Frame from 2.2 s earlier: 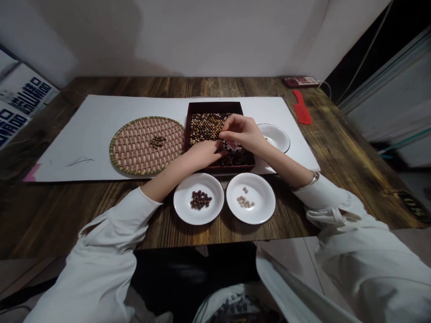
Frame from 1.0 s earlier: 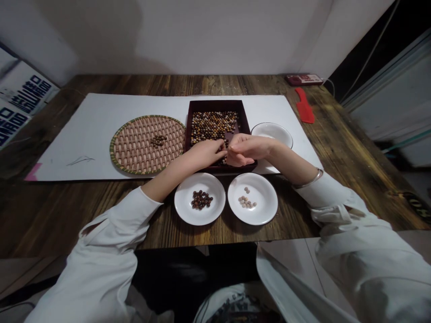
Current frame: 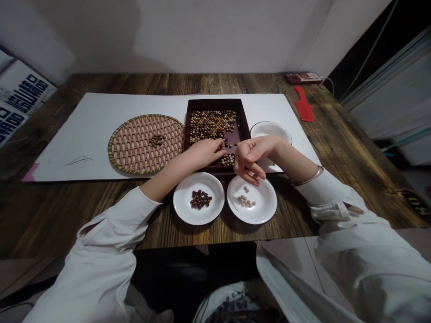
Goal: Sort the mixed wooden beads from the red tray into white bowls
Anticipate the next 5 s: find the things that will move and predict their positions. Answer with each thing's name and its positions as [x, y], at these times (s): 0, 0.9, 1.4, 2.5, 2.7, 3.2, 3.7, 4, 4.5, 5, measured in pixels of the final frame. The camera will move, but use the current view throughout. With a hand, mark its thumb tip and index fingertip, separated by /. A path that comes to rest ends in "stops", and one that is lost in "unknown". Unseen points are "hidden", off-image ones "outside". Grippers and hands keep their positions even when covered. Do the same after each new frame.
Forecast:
right hand: [250, 156]/[267, 180] [247, 155]/[260, 177] [244, 154]/[258, 175] [242, 152]/[255, 173] [241, 152]/[254, 170] [240, 153]/[255, 166] [238, 154]/[256, 165] [238, 154]/[255, 164] stops

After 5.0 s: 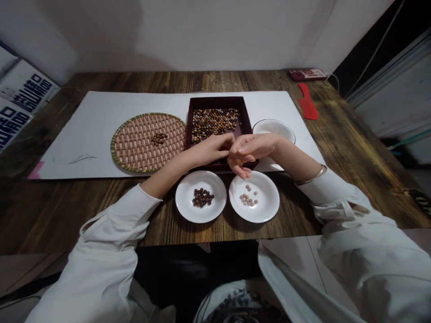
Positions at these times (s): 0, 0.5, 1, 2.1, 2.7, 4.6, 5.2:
left hand: [233, 153]/[231, 152] [233, 140]/[234, 144] [238, 127]/[240, 132] [232, 119]/[235, 131] [237, 130]/[245, 141] [236, 138]/[238, 144] [238, 136]/[242, 144]
right hand: [238, 149]/[255, 160] [226, 142]/[237, 157] [220, 143]/[224, 158] [227, 107]/[235, 137] [213, 160]/[213, 164] [207, 166]/[214, 164] [208, 166]/[214, 162]

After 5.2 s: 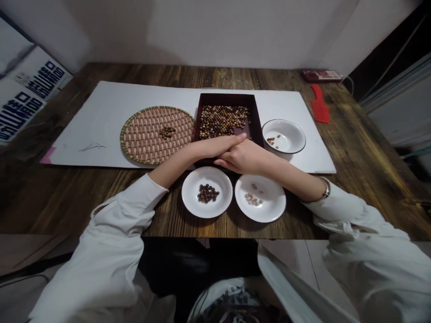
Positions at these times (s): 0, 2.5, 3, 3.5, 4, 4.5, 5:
dark brown wooden bead: hidden hidden hidden hidden [208, 253] [216, 270] hidden
left hand: [248, 134]/[250, 142] [246, 152]/[246, 155] stops

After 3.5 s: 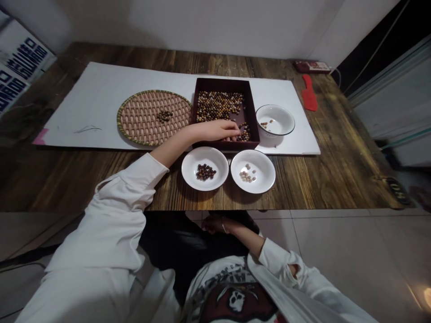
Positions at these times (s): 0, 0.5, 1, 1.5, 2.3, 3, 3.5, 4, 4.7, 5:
dark brown wooden bead: hidden [206, 228] [215, 224] hidden hidden hidden hidden hidden hidden hidden
left hand: [241, 133]/[240, 139] [242, 133]/[239, 138] [241, 134]/[239, 138] [241, 134]/[240, 138] [241, 135]/[240, 139] [227, 144]/[232, 140] [227, 143]/[232, 140] [228, 141]/[233, 140] [229, 138]/[234, 136] [226, 138]/[233, 135]
right hand: [199, 223]/[201, 231] [203, 222]/[194, 232] [214, 205]/[196, 229] [225, 157]/[210, 167] [266, 120]/[271, 75] [231, 118]/[227, 116] [232, 121]/[227, 124] stops

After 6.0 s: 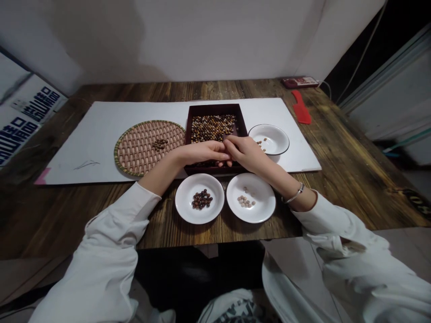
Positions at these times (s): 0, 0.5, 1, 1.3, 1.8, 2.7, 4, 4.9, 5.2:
left hand: [232, 160]/[232, 162] [231, 166]/[234, 165] [232, 160]/[229, 163] [231, 159]/[232, 156] [228, 143]/[229, 142] [227, 147]/[232, 143] [224, 156]/[228, 158] [229, 156]/[232, 158] [230, 157]/[232, 159]
right hand: [225, 143]/[229, 154] [225, 143]/[229, 155] [225, 144]/[225, 152] [225, 143]/[220, 140] [225, 144]/[213, 139] [228, 141]/[223, 144] [229, 145]/[223, 147] [236, 138]/[237, 139] [242, 139]/[246, 138]

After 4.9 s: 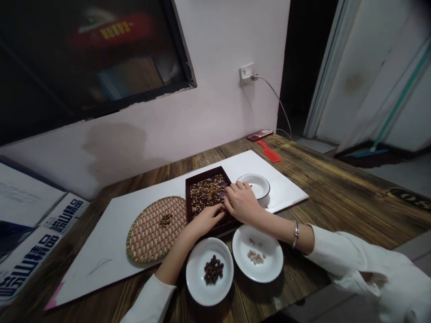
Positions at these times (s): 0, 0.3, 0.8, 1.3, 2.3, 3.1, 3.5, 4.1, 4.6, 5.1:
right hand: [225, 195]/[227, 195] [231, 195]/[234, 192] [232, 196]/[236, 193] [230, 196]/[236, 190] [229, 197]/[236, 188] [228, 197]/[235, 191] stops

